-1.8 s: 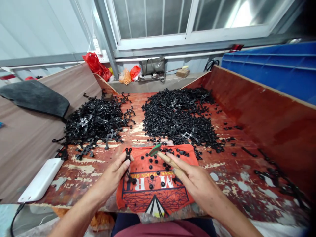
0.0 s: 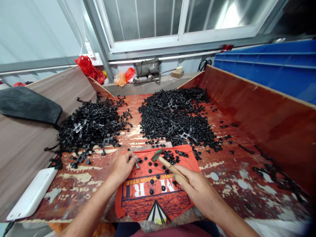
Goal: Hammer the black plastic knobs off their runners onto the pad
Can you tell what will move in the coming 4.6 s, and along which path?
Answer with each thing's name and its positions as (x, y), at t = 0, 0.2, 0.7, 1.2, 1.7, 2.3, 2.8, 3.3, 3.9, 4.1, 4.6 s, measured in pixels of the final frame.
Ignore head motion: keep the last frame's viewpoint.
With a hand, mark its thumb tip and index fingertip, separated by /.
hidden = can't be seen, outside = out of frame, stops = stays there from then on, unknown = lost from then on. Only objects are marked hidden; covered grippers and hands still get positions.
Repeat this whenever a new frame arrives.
green-headed hammer with wooden handle: (174, 170) (167, 169) (166, 168) (165, 163) (165, 166) (161, 160) (155, 166) (169, 166) (168, 167) (159, 167) (158, 167)
right hand: (177, 173)/(165, 162) (172, 172)/(161, 161) (171, 171)/(160, 161) (169, 168)/(160, 154) (169, 169)/(159, 156) (164, 166)/(155, 151) (160, 169)/(152, 157) (169, 171)/(160, 164) (171, 170)/(161, 161) (163, 170)/(155, 157) (161, 169)/(152, 157)

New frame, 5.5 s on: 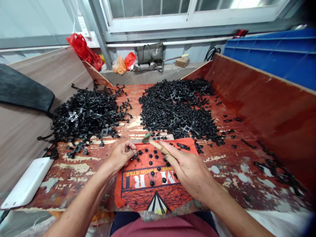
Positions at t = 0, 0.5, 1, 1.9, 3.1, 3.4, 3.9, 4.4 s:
green-headed hammer with wooden handle: (166, 153) (176, 164) (180, 165) (175, 162) (162, 156) (162, 156) (167, 150) (155, 158)
black plastic runner with knobs: (134, 155) (134, 156) (141, 152) (142, 152) (142, 152) (141, 153) (141, 151) (146, 167)
left hand: (140, 151)/(135, 149) (139, 150)/(133, 149) (148, 147)/(141, 145) (147, 148)/(141, 146) (147, 148)/(141, 148) (146, 149)/(140, 149) (144, 147)/(139, 145) (149, 162)/(147, 153)
right hand: (169, 155)/(158, 141) (183, 168)/(172, 153) (186, 169)/(174, 155) (183, 168)/(172, 155) (168, 160)/(160, 146) (166, 157)/(158, 145) (169, 153)/(160, 140) (156, 164)/(157, 167)

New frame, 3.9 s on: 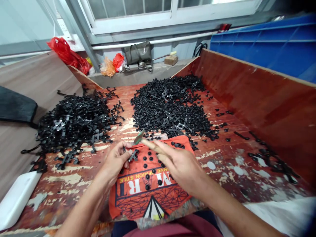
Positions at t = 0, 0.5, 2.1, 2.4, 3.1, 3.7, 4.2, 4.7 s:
green-headed hammer with wooden handle: (159, 151) (147, 161) (155, 160) (153, 161) (150, 161) (176, 146) (191, 109) (165, 107)
black plastic runner with knobs: (133, 155) (137, 172) hidden (131, 154) (129, 156) (98, 120) hidden hidden
left hand: (136, 150)/(131, 148) (140, 167)/(139, 156) unknown
right hand: (160, 154)/(151, 141) (148, 167)/(149, 170) (161, 166)/(150, 152) (157, 165)/(147, 152) (156, 164)/(145, 150) (171, 151)/(164, 141) (192, 93)/(188, 96) (164, 105)/(165, 104)

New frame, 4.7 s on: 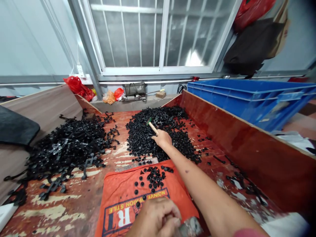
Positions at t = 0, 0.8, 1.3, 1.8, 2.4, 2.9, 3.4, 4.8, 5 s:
green-headed hammer with wooden handle: (157, 132) (160, 153) (168, 166) (163, 177) (158, 177) (149, 186) (137, 197) (170, 224) (169, 225)
black plastic runner with knobs: hidden (150, 152) (149, 168) (143, 173) (135, 183) (130, 197) (125, 214) (133, 216) (134, 217)
left hand: (174, 224)/(180, 227) (152, 178)/(147, 169) (141, 180)/(139, 181) (134, 175)/(135, 173) (129, 188)/(128, 169) unknown
right hand: (155, 131)/(157, 130) (146, 143)/(151, 145) (156, 153)/(156, 151) (149, 169)/(152, 170) (146, 184)/(150, 179) unknown

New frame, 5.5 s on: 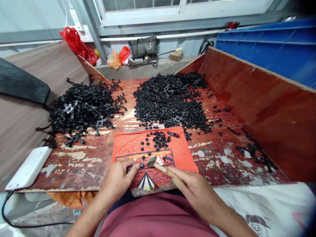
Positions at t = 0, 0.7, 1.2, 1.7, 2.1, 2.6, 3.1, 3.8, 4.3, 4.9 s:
green-headed hammer with wooden handle: (170, 173) (169, 169) (161, 173) (169, 158) (158, 160) (160, 159) (158, 149) (157, 159) (178, 164) (175, 166)
black plastic runner with knobs: (139, 166) (140, 167) (140, 168) (148, 171) (151, 190) (138, 166) (145, 176) (137, 163) (135, 154) (135, 154)
left hand: (139, 164)/(136, 175) (138, 165)/(139, 173) (138, 164)/(139, 170) (145, 164)/(149, 171) (150, 180)/(157, 169) (138, 150)/(143, 155) (148, 173)/(147, 168) (142, 160)/(137, 166) (141, 153)/(137, 158) (141, 153)/(138, 158)
right hand: (173, 176)/(160, 163) (173, 175)/(161, 157) (167, 179)/(154, 164) (160, 158)/(157, 158) (148, 166)/(148, 168) (150, 170)/(149, 161) (150, 152)/(148, 149) (150, 165)/(149, 165) (176, 168)/(171, 167) (176, 169)/(167, 162)

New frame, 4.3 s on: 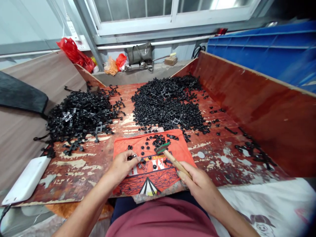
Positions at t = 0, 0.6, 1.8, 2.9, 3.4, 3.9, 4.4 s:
green-headed hammer with wooden handle: (179, 167) (176, 169) (158, 171) (173, 162) (156, 155) (151, 165) (164, 161)
black plastic runner with knobs: (136, 159) (136, 159) (138, 164) (128, 145) (143, 164) (131, 169) (135, 159)
left hand: (142, 157)/(137, 162) (142, 157)/(138, 162) (139, 158)/(139, 164) (136, 141)/(131, 146) (148, 162)/(147, 157) (137, 167)/(134, 160) (134, 157)/(132, 166)
right hand: (177, 171)/(173, 170) (177, 172)/(168, 165) (168, 176)/(156, 161) (178, 165)/(167, 152) (156, 161)/(152, 164) (152, 167)/(151, 174) (160, 165)/(150, 156)

